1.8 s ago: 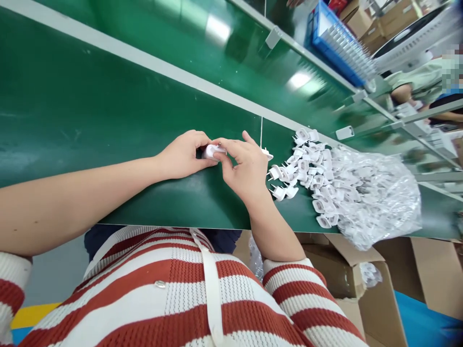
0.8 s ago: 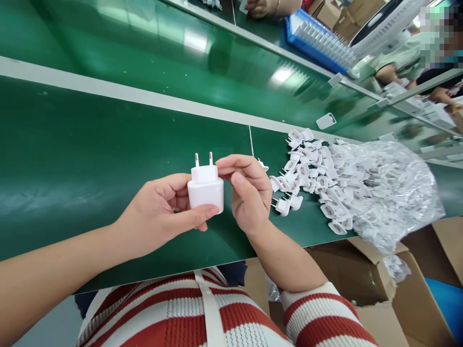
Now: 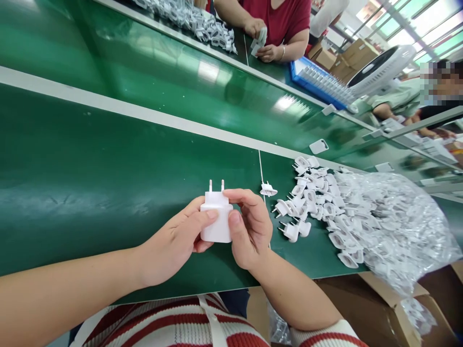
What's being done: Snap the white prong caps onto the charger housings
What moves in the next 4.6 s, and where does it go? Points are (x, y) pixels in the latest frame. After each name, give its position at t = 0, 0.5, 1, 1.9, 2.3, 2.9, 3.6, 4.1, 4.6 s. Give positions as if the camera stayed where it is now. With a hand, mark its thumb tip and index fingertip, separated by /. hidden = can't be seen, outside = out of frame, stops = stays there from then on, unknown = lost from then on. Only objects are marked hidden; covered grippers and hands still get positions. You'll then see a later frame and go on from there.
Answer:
white two-prong charger: (216, 218) (215, 219) (214, 215) (215, 212) (213, 210) (213, 209) (209, 198) (169, 120) (143, 71)
white prong cap: (268, 190) (268, 190) (268, 190) (268, 190) (268, 190) (268, 190) (268, 190) (264, 182) (258, 172)
left hand: (218, 206)/(221, 214) (214, 206)/(219, 217) (237, 227)/(229, 208) (231, 223)/(216, 213) (230, 225)/(215, 210) (231, 224)/(223, 207) (223, 196)/(218, 206) unknown
right hand: (232, 214)/(226, 194) (235, 217)/(224, 196) (236, 212)/(223, 194) (228, 201)/(221, 189) (224, 201)/(220, 187) (232, 196)/(223, 180) (192, 218)/(202, 176) (252, 185)/(261, 174) (241, 176)/(249, 170)

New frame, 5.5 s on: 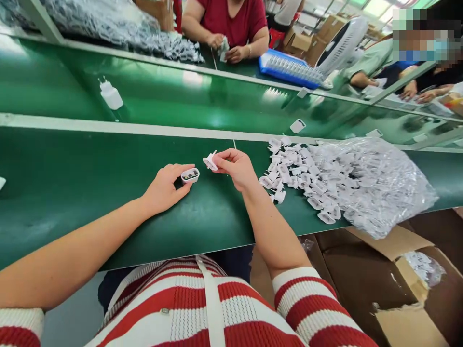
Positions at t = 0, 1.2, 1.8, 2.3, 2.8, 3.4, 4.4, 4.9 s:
white charger housing: (190, 175) (187, 183) (187, 183) (187, 182) (191, 183) hidden (118, 101) (118, 101)
white prong cap: (211, 162) (194, 177) (194, 178) (195, 178) (196, 178) hidden (112, 92) (112, 92)
white charger housing: (297, 125) (297, 125) (297, 125) (297, 125) (297, 125) (297, 125) (201, 152) (191, 175)
white prong cap: hidden hidden hidden hidden hidden hidden (243, 145) (202, 168)
left hand: (193, 184)/(194, 167) (197, 189)/(197, 181) (198, 188)/(195, 185) (197, 188)/(196, 183) (196, 189)/(197, 177) unknown
right hand: (211, 156)/(216, 158) (192, 178)/(189, 174) (193, 176)/(188, 175) (196, 177)/(188, 178) (192, 180)/(185, 174) (262, 147)/(270, 138) (240, 136)/(246, 143) (200, 168)/(202, 159)

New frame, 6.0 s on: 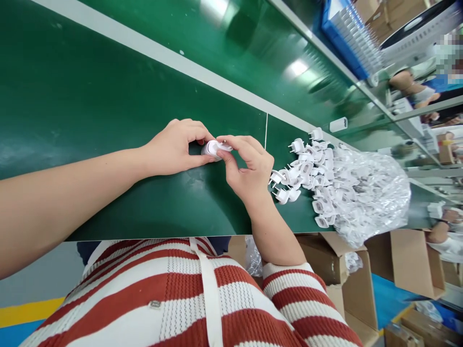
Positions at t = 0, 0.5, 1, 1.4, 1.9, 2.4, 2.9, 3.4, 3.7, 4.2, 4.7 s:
white charger housing: (209, 150) (209, 150) (207, 151) (208, 152) (217, 148) (221, 165) (215, 174) (206, 162) (193, 145) (199, 52) (190, 34)
white prong cap: (217, 147) (222, 151) (219, 153) (219, 153) (222, 150) (222, 179) (225, 183) (205, 162) (191, 139) (192, 37) (185, 16)
left hand: (220, 159)/(214, 151) (218, 158)/(214, 151) (217, 157)/(213, 152) (218, 157)/(211, 153) (212, 153)/(220, 144) (211, 161)/(238, 154) (204, 138)/(222, 159) (214, 130)/(216, 149) (213, 169)/(214, 146) (236, 72)/(219, 55) unknown
right hand: (226, 146)/(216, 143) (227, 147)/(218, 143) (225, 145)/(213, 146) (225, 144)/(213, 144) (212, 154)/(221, 128) (229, 166)/(228, 144) (223, 170)/(217, 155) (215, 160)/(215, 144) (210, 153)/(215, 140) (234, 128)/(249, 108) (300, 118)/(326, 109)

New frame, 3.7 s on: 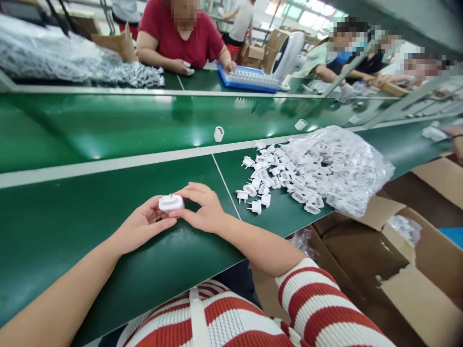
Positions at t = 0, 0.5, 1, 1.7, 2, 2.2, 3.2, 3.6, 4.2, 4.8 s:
white charger housing: (171, 204) (152, 144) (143, 139) (128, 130) (128, 130) (128, 130) (128, 130) (128, 130) hidden hidden
white prong cap: (170, 200) (147, 138) (138, 132) (124, 122) (124, 122) (124, 122) (124, 122) hidden hidden hidden
white charger housing: (218, 134) (218, 134) (218, 134) (195, 156) (175, 198) (161, 210) (157, 210) (155, 213) (149, 215) (146, 216)
white prong cap: hidden hidden hidden (240, 172) (214, 183) (182, 192) (139, 202) (128, 216) (127, 220) (125, 220)
bunch of white prong caps: (262, 173) (262, 173) (262, 173) (250, 204) stops
left hand: (176, 221)/(176, 202) (174, 149)/(161, 145) unknown
right hand: (167, 212)/(170, 200) (182, 184)/(190, 165) (233, 149)/(248, 134) (229, 175)/(230, 168) (211, 182)/(211, 181) (191, 187)/(190, 180) (177, 192)/(172, 183) (168, 204)/(163, 199) (166, 206)/(160, 205) (163, 206)/(161, 206)

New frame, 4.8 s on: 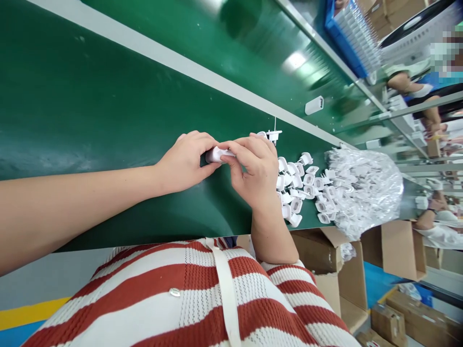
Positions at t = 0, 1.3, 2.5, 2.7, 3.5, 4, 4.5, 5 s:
white charger housing: (212, 155) (217, 23) outside outside outside hidden hidden hidden
white prong cap: (221, 153) outside outside outside hidden hidden hidden hidden
white charger housing: (314, 105) (314, 105) (249, 82) (226, 127) (218, 150) (215, 149) (214, 149) (222, 143)
white prong cap: hidden hidden (263, 129) (262, 132) (231, 144) (226, 147) (223, 147) (225, 140)
left hand: (222, 164)/(221, 158) (221, 38)/outside (254, 93)/(253, 71) (234, 138)/(228, 124) (229, 159)/(222, 150) (229, 159)/(224, 152) (229, 157)/(222, 154) (229, 152)/(227, 144)
right hand: (227, 152)/(217, 150) (228, 146)/(234, 135) (259, 129)/(265, 121) (271, 132)/(259, 125) (240, 146)/(231, 138) (238, 147)/(222, 141) (236, 145)/(225, 148) (221, 146)/(238, 113)

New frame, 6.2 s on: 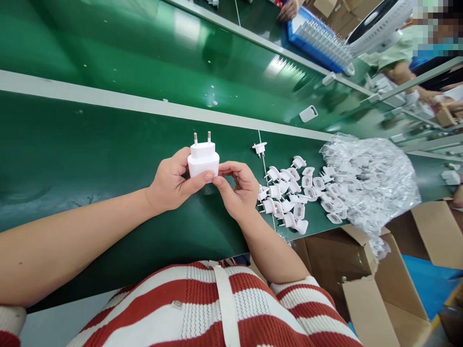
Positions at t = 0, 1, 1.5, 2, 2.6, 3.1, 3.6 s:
white charger housing: (203, 166) (214, 182) (214, 182) (206, 178) (180, 152) hidden hidden
white prong cap: (203, 150) (216, 168) (216, 167) (211, 167) (181, 147) hidden hidden
left hand: (214, 173)/(199, 169) (221, 191)/(214, 183) (221, 191)/(216, 182) (217, 187)/(205, 182) (206, 158)/(200, 144) unknown
right hand: (213, 177)/(217, 170) (234, 175)/(223, 172) (234, 175)/(224, 173) (219, 177)/(222, 174) (264, 207)/(294, 191) (282, 188)/(307, 176) (249, 151)/(252, 137)

